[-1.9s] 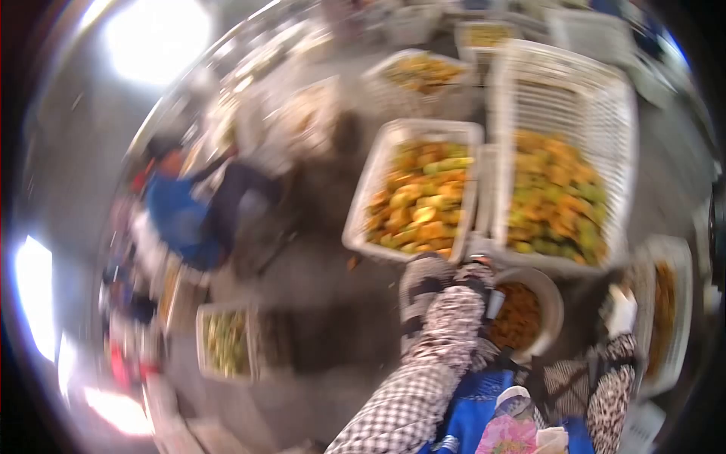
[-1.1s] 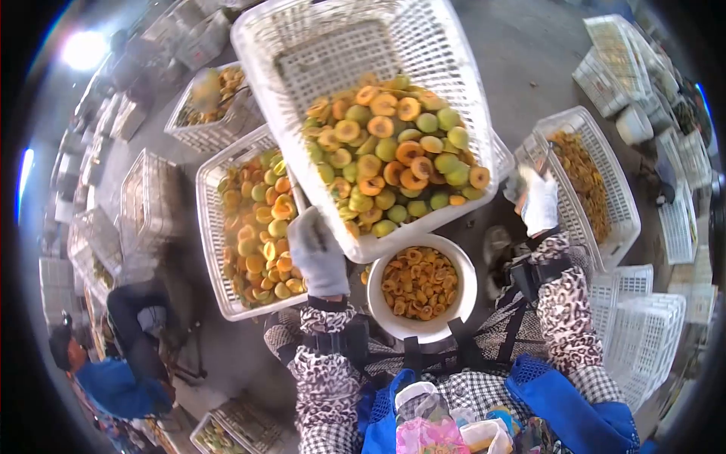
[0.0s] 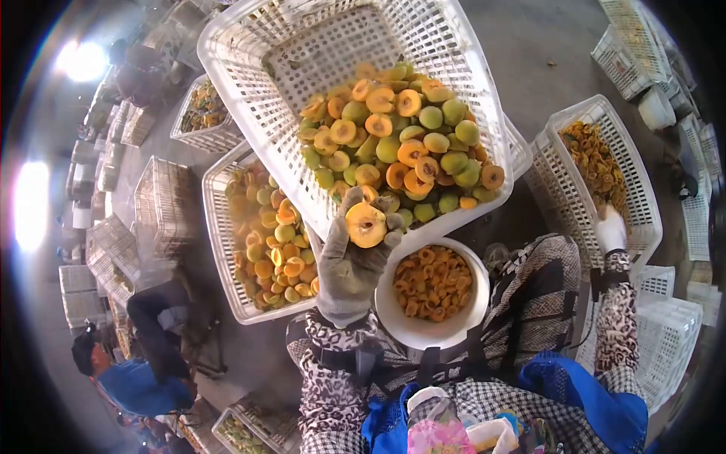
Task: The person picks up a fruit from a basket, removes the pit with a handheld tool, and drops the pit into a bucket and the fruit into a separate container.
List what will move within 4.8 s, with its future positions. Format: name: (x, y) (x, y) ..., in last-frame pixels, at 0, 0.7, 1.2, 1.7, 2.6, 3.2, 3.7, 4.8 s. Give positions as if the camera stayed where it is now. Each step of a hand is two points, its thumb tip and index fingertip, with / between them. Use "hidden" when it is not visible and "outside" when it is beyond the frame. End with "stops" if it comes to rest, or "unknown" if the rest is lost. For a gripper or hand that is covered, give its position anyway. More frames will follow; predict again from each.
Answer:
wooden-handled pitting tool: (600, 209) (373, 268) (380, 264) (388, 291) (405, 310) (436, 279) (466, 250) (399, 262)
yellow peach half: (365, 225) (348, 258) (365, 256) (377, 265) (396, 280) hidden hidden hidden
left hand: (321, 211)/(356, 195) (323, 239)/(350, 232) (366, 241)/(374, 235) (360, 239)/(376, 258) (378, 233)/(390, 254) (278, 256)/(292, 260) (285, 270)/(291, 276) (337, 221)/(365, 210)
right hand: (601, 212)/(603, 206) (377, 288)/(387, 269) (388, 277)/(395, 263) (384, 301)/(378, 292) (409, 336)/(393, 321) (437, 292)/(442, 276) (457, 275)/(456, 270) (398, 283)/(413, 268)

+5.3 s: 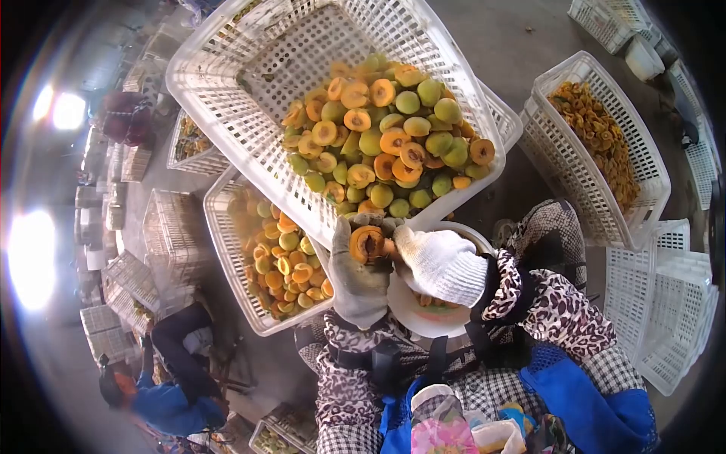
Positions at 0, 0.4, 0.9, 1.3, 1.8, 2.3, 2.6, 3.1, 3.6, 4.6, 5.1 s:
wooden-handled pitting tool: (387, 246) (391, 256) (395, 257) (411, 265) (429, 296) (467, 264) (463, 222) (408, 248) (401, 264) (443, 306) (482, 267)
orange peach half: (366, 244) (372, 249) (382, 246) (391, 249) (381, 269) hidden hidden hidden hidden hidden hidden
orange peach half: (386, 167) (386, 167) (386, 167) (386, 167) (386, 167) (384, 176) (383, 184) (381, 239) (378, 254) (337, 266) hidden
orange peach half: (413, 154) (413, 154) (413, 154) (413, 154) (413, 154) (413, 154) (413, 154) (413, 154) (413, 154) (413, 154) (394, 177)
peach pit with pulp: (370, 244) (376, 251) (385, 248) (397, 269) (411, 292) hidden hidden hidden hidden hidden hidden
peach pit with pulp: hidden hidden hidden hidden hidden hidden hidden (387, 242) (384, 256) (425, 314) hidden
left hand: (373, 229)/(375, 219) (350, 226)/(381, 227) (354, 219)/(386, 226) (374, 214)/(397, 235) (356, 246)/(374, 250) (377, 167)/(360, 155) (385, 178)/(377, 171) (348, 225)/(379, 209) (352, 227)/(378, 229) (358, 255)/(340, 243) (405, 157)/(381, 156)
right hand: (403, 262)/(412, 245) (399, 263)/(407, 265) (407, 277)/(414, 272) (415, 292)/(418, 295) (446, 313)/(437, 306) (477, 274)/(481, 258) (467, 241)/(474, 229) (417, 270)/(427, 252) (412, 284)/(418, 271) (459, 308)/(459, 296) (500, 280)/(499, 272)

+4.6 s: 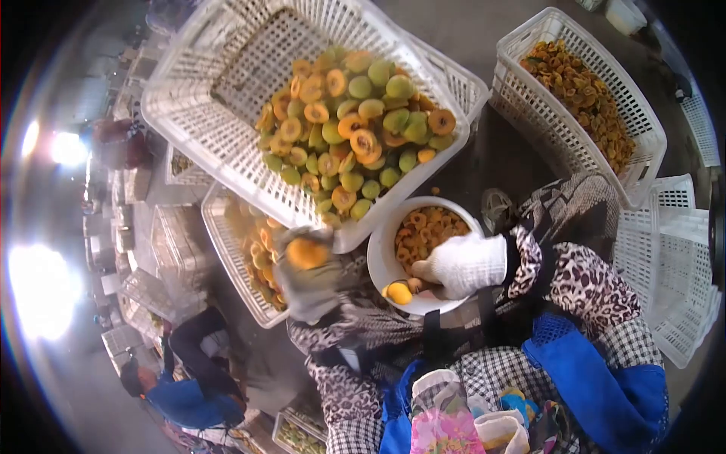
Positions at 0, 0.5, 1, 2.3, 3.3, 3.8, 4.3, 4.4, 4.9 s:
wooden-handled pitting tool: (416, 284) (468, 242) (414, 227) (374, 240) (455, 245) (465, 236) (406, 161) (386, 165) (360, 220)
orange peach half: (363, 142) (344, 164) (319, 195) (348, 224) hidden hidden hidden hidden hidden
orange peach half: (352, 126) (352, 126) (352, 126) (352, 126) (352, 126) (361, 146) (375, 178) (349, 185) (324, 214)
peach pit with pulp: hidden hidden hidden (353, 229) (449, 255) hidden hidden hidden hidden
peach pit with pulp: hidden hidden hidden hidden hidden hidden hidden (354, 187) (332, 217)
left hand: (323, 239)/(306, 230) (368, 141)/(346, 144) (325, 186)/(322, 172) (329, 202)/(365, 209) (251, 225)/(250, 229) (376, 146)/(355, 148) (383, 194)/(372, 163) (334, 194)/(345, 166) (301, 200)/(330, 192)
right hand: (431, 284)/(433, 272) (489, 254)/(488, 246) (415, 241)/(408, 223) (388, 258)/(391, 255) (472, 256)/(469, 248) (474, 241)/(477, 228) (389, 183)/(383, 181) (378, 190)/(373, 191) (368, 237)/(382, 218)

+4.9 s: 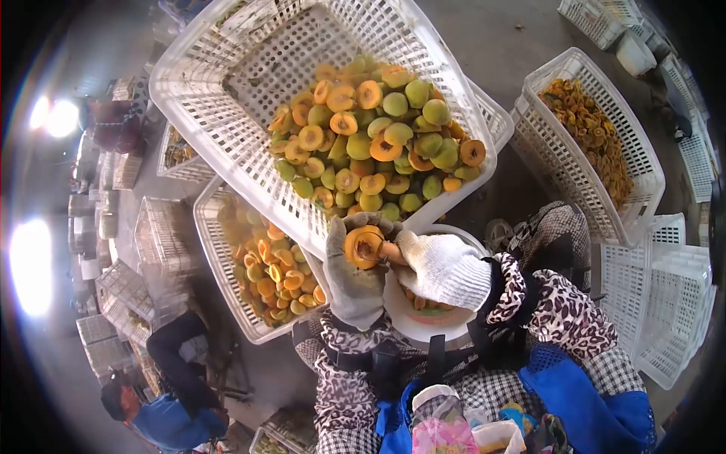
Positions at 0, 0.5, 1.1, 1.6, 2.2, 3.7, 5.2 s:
wooden-handled pitting tool: (389, 251) (397, 269) (417, 293) (461, 270) (434, 228) (430, 286) (414, 247)
yellow peach half: hidden hidden hidden hidden (403, 216) (390, 257) hidden
peach pit with pulp: (366, 247) (375, 256) (404, 264) hidden hidden hidden hidden
peach pit with pulp: hidden hidden hidden hidden (404, 218) (409, 285) hidden
left hand: (335, 225)/(364, 219) (350, 221)/(378, 230) (355, 220)/(377, 229) (363, 189)/(345, 183) (385, 207)/(398, 194) (362, 222)/(377, 240) (354, 219)/(379, 209)
right hand: (397, 269)/(412, 250) (405, 293)/(402, 295) (434, 320)/(430, 315) (471, 279)/(478, 269) (437, 251)/(446, 245) (451, 311)/(446, 309) (414, 267)/(426, 250)

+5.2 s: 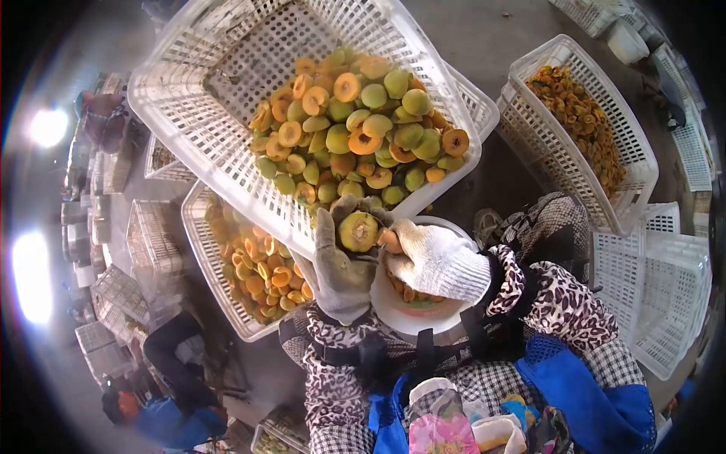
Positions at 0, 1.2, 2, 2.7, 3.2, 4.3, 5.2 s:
wooden-handled pitting tool: (388, 239) (396, 249) (397, 241) (407, 258) (418, 260) (474, 250) (373, 222)
green peach half: (358, 232) (378, 240) (388, 234) (394, 240) (406, 242) hidden hidden
orange peach half: (364, 140) (364, 140) (364, 140) (364, 140) (364, 140) (367, 146) (353, 219)
left hand: (325, 215)/(350, 204) (350, 218)/(385, 216) (355, 207)/(391, 208) (373, 205)/(401, 228) (390, 199)/(404, 224) (363, 146)/(347, 139) (316, 206)/(344, 193)
right hand: (388, 259)/(401, 242) (407, 267)/(405, 265) (408, 239)/(415, 245) (413, 288)/(409, 294) (421, 281)/(424, 290) (479, 262)/(476, 248) (387, 238)/(392, 221)

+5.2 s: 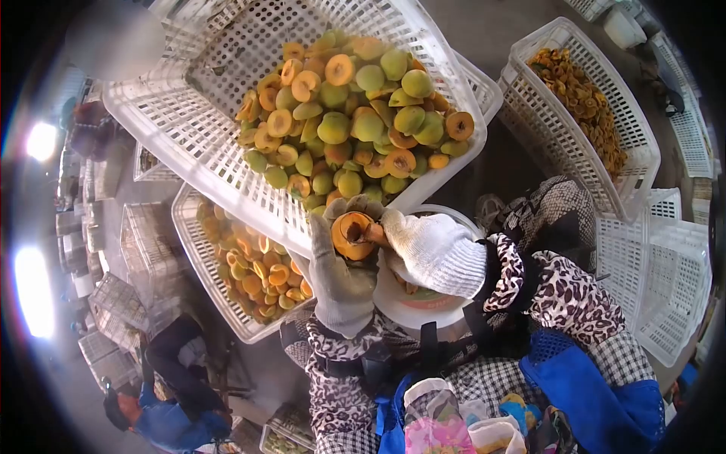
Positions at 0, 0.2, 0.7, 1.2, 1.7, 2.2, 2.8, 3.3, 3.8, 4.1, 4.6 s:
wooden-handled pitting tool: (374, 233) (371, 233) (374, 240) (396, 248) (423, 281) (460, 263) (421, 226) (385, 231) (390, 247) (400, 249) (442, 299)
orange peach half: (353, 235) (351, 233) (359, 228) (398, 225) (381, 255) hidden hidden hidden hidden hidden hidden
orange peach half: (399, 163) (399, 163) (399, 163) (399, 163) (399, 163) (399, 163) (394, 203) (364, 225) (370, 232) (383, 228) (333, 253)
peach pit with pulp: (354, 233) (352, 231) (359, 232) (378, 250) (398, 269) hidden hidden hidden hidden hidden hidden
peach pit with pulp: hidden hidden hidden hidden hidden hidden (397, 203) (366, 226) (372, 233) (390, 260) (420, 305)
left hand: (309, 221)/(341, 203) (309, 219)/(343, 205) (331, 206)/(361, 209) (360, 198)/(379, 209) (330, 217)/(344, 226) (388, 159)/(363, 150) (363, 183)/(390, 179) (332, 199)/(370, 196) (346, 199)/(378, 210) (363, 192)/(388, 208) (334, 218)/(333, 227)
right hand: (390, 250)/(395, 230) (389, 245)/(390, 228) (390, 251)/(396, 235) (404, 269)/(404, 269) (444, 312)/(434, 308) (486, 273)/(490, 262) (430, 251)/(438, 238) (401, 249)/(409, 235) (406, 263)/(407, 255) (412, 278)/(408, 279) (468, 309)/(460, 298)

